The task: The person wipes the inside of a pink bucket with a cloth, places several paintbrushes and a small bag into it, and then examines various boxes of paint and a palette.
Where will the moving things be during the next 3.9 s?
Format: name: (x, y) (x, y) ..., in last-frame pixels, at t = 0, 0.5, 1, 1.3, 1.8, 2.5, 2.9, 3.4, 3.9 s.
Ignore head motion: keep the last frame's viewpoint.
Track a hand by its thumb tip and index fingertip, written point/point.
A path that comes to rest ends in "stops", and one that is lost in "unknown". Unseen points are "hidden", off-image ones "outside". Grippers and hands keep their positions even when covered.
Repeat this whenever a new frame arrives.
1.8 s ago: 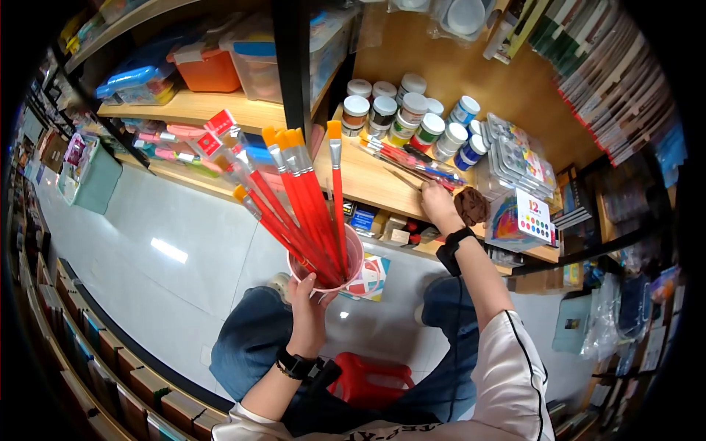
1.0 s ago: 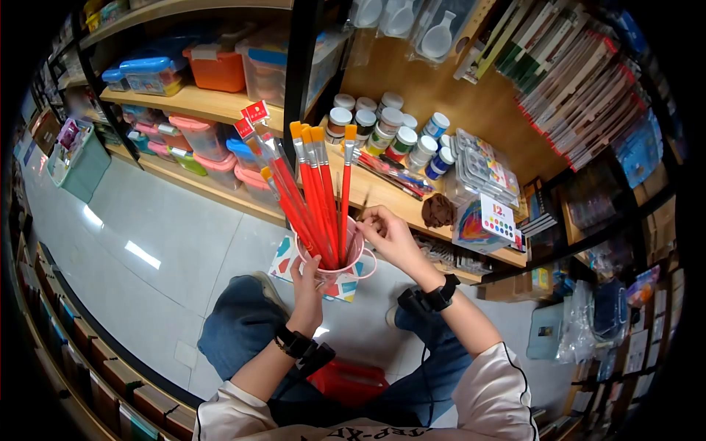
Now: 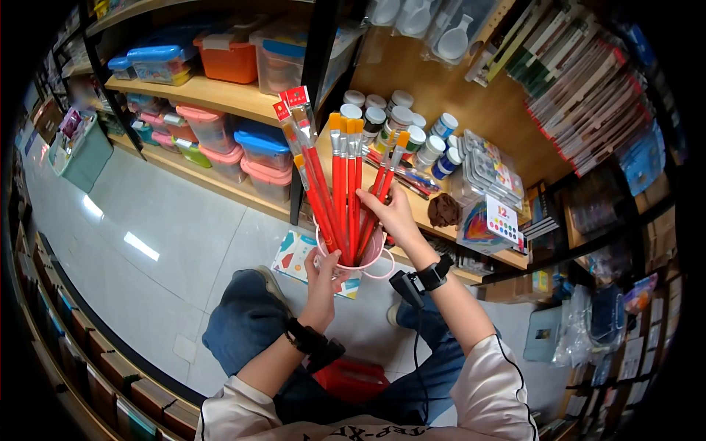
pink bucket with paintbrushes: (349, 245) (347, 245) (333, 239) (331, 239) (306, 236) (322, 234) (343, 247) (335, 244) (316, 246)
thin brown paintbrush bunch: (374, 226) (372, 219) (359, 227) (360, 212) (332, 208) (346, 213) (378, 222) (374, 217) (345, 220)
brown paintbrush with white bristles: (394, 173) (394, 173) (394, 173) (394, 173) (387, 170) (420, 162) (359, 191) (329, 188) (295, 187)
left hand: (334, 250)/(320, 246) (330, 248)/(324, 244) (322, 245)/(307, 238) (318, 247)/(306, 241) (291, 244)/(296, 241) (311, 243)/(299, 244) (334, 254)/(315, 250) (330, 255)/(313, 250) (306, 253)/(298, 251)
right hand: (361, 190)/(367, 182) (367, 192)/(364, 185) (371, 191)/(373, 195) (377, 192)/(381, 181) (407, 190)/(408, 180) (410, 178)/(418, 173) (350, 230)/(357, 230) (344, 229)/(356, 237) (411, 193)/(413, 183)

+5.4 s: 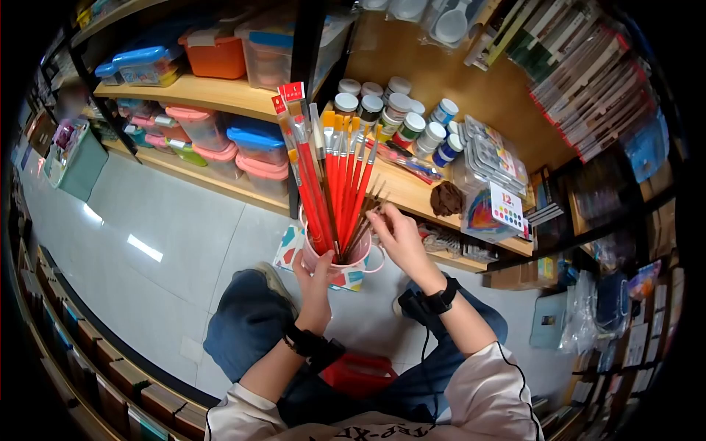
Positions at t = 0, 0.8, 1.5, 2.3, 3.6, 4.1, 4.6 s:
pink bucket with paintbrushes: (336, 241) (318, 241) (308, 241) (333, 237) (337, 237) stops
brown paintbrush with white bristles: (325, 182) (296, 178) (287, 178) (318, 179) (324, 174) (326, 172) (327, 165)
thin brown paintbrush: (362, 224) (350, 206) (335, 209) (361, 217) (362, 218) hidden hidden
bundle of red paintbrushes: (404, 165) (392, 157) (395, 154) (455, 126) (415, 189) (370, 175) (341, 187)
left hand: (326, 251)/(311, 246) (309, 246)/(299, 235) (297, 250)/(292, 243) (322, 247)/(308, 243) (326, 246)/(310, 243) (329, 248)/(313, 245) (331, 249)/(313, 246)
right hand: (373, 214)/(378, 217) (381, 163)/(382, 143) (384, 149)/(386, 142) (469, 104)/(468, 106) (406, 176)/(414, 171) (357, 165)/(363, 158) (339, 180)/(352, 149)

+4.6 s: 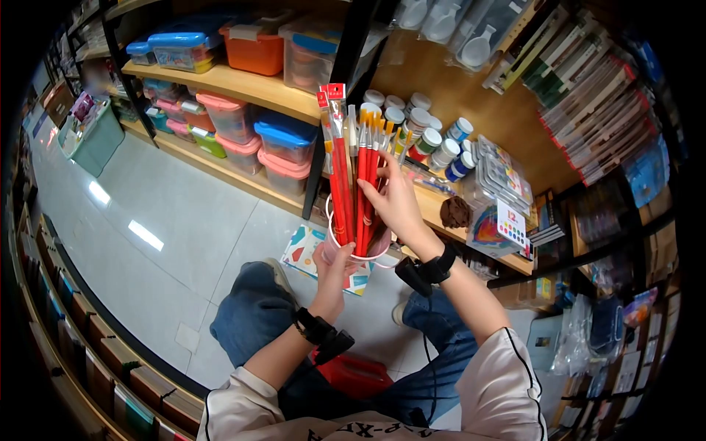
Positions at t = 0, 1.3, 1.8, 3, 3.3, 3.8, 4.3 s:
pink bucket with paintbrushes: (359, 236) (326, 237) (333, 238) (352, 243) (354, 245) (355, 231) (335, 235)
brown paintbrush with white bristles: (353, 165) (307, 181) (318, 177) (348, 175) (346, 176) (344, 169) (310, 171)
bundle of red paintbrushes: (366, 185) (326, 187) (337, 186) (362, 180) (361, 180) (364, 178) (332, 182)
small clear bag of colorful sponge brushes: hidden (418, 174) (414, 183) (376, 217) (366, 215) (344, 212) (306, 219)
left hand: (349, 243)/(330, 241) (314, 242)/(320, 241) (324, 245)/(319, 242) (345, 248)/(331, 246) (343, 250)/(337, 247) (344, 248)/(339, 241) (322, 241)/(325, 235)
right hand: (365, 179)/(379, 153) (423, 183)/(427, 163) (425, 185)/(423, 182) (365, 239)/(364, 223) (357, 236)/(360, 228) (354, 244)/(352, 225) (427, 191)/(429, 179)

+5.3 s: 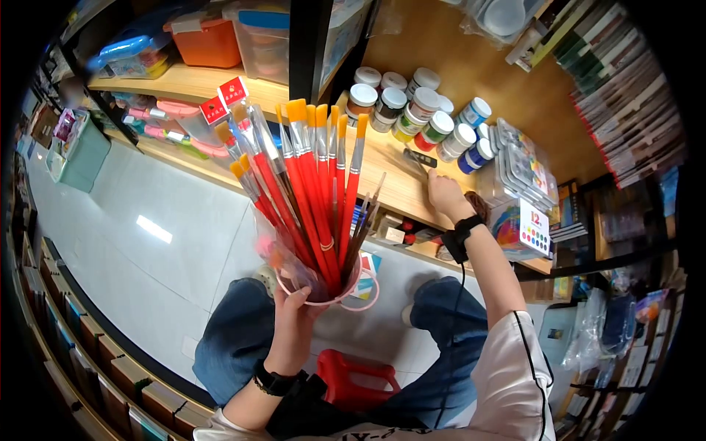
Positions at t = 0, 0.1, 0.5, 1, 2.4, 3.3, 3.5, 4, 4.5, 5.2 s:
pink bucket with paintbrushes: (318, 272) (318, 273) (346, 275) (351, 275) (341, 271) (352, 275) (344, 272) (348, 275) (324, 276) (334, 272)
brown paintbrush with white bristles: (288, 190) (288, 188) (322, 181) (339, 180) (321, 179) (340, 184) (322, 182) (340, 181) (300, 197) (311, 196)
bundle of red paintbrushes: (314, 198) (315, 199) (350, 203) (368, 201) (354, 205) (370, 213) (358, 209) (372, 211) (328, 211) (338, 210)
small clear bag of colorful sponge brushes: (282, 249) (282, 250) (320, 245) (339, 242) (317, 243) (330, 245) (319, 243) (329, 244) (294, 247) (304, 242)
bunch of brown calligraphy brushes: (424, 169) (436, 168) (484, 217) (411, 256) (392, 260) (396, 261) (384, 274) (391, 254) (364, 247) (374, 244)
black ink stick: (420, 158) (420, 158) (420, 158) (420, 158) (420, 158) (420, 158) (420, 158) (420, 158) (420, 158) (428, 175)
left hand: (304, 285)/(301, 259) (303, 287)/(301, 265) (335, 295)/(323, 272) (338, 294)/(317, 272) (326, 290)/(319, 271) (334, 295)/(323, 275) (328, 291)/(318, 273) (336, 291)/(318, 273) (313, 287)/(317, 275) (319, 284)/(330, 278)
right hand: (433, 182)/(434, 177) (434, 172)/(437, 171) (443, 230)/(432, 233) (391, 263)/(397, 254) (389, 250)/(405, 242) (397, 230)/(402, 206) (406, 239)/(413, 223) (430, 217)/(439, 207) (431, 184)/(435, 165) (428, 186)/(435, 175)

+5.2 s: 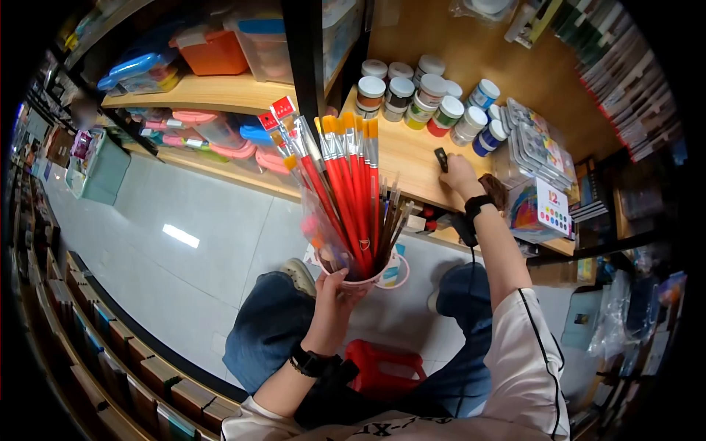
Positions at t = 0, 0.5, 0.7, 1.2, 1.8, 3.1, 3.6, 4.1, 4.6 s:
pink bucket with paintbrushes: (353, 259) (373, 258) (382, 263) (379, 278) (385, 282) (414, 305) (350, 307) (343, 296) (343, 294)
bundle of red paintbrushes: (353, 198) (373, 200) (385, 208) (400, 205) (419, 206) (444, 286) hidden hidden hidden
small clear bag of colorful sponge brushes: (322, 232) (345, 225) (357, 231) (370, 243) (382, 247) (414, 292) hidden hidden hidden
bunch of brown calligraphy brushes: (390, 229) (402, 228) (411, 228) hidden hidden hidden hidden hidden hidden
black ink stick: (442, 160) (485, 237) (424, 286) (391, 299) hidden hidden hidden hidden hidden
left hand: (338, 271)/(349, 265) (357, 265)/(368, 258) (367, 271)/(372, 262) (368, 287)/(352, 273) (375, 291)/(357, 269) (413, 358)/(398, 345) (397, 344)/(396, 323) (402, 345)/(402, 327) (412, 346)/(411, 328)
right hand: (444, 171)/(450, 159) (467, 236)/(506, 188) (412, 283)/(439, 233) (389, 290)/(395, 267) (403, 307)/(407, 277) (420, 315)/(421, 305) (367, 313)/(366, 300) (353, 296)/(357, 282) (419, 302)/(419, 293)

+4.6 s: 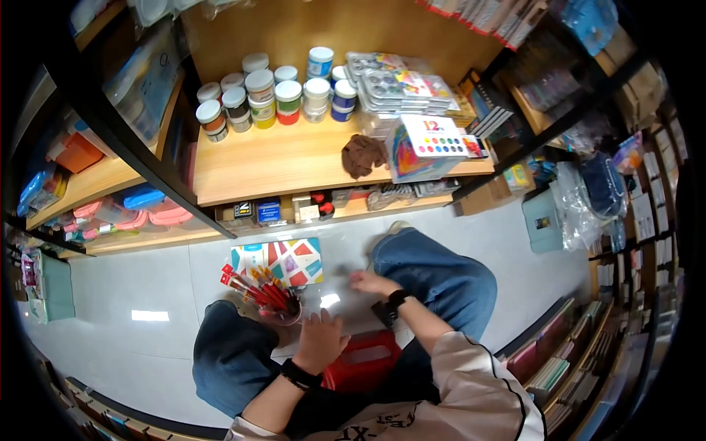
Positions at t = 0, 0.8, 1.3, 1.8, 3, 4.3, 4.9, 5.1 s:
brown cloth: (363, 155) (363, 155) (363, 155) (360, 156) (411, 119) (434, 137) (334, 139) (323, 150)
left hand: (346, 333)/(335, 316) (343, 328)/(331, 311) (342, 326)/(330, 314) (334, 323)/(322, 307) stops
right hand: (349, 284)/(348, 275) (414, 150)/(458, 123) (411, 148)/(451, 119) (345, 171)/(346, 160) (401, 136)/(400, 129) (439, 162)/(437, 147) (384, 110)/(382, 106) (427, 125)/(457, 111)

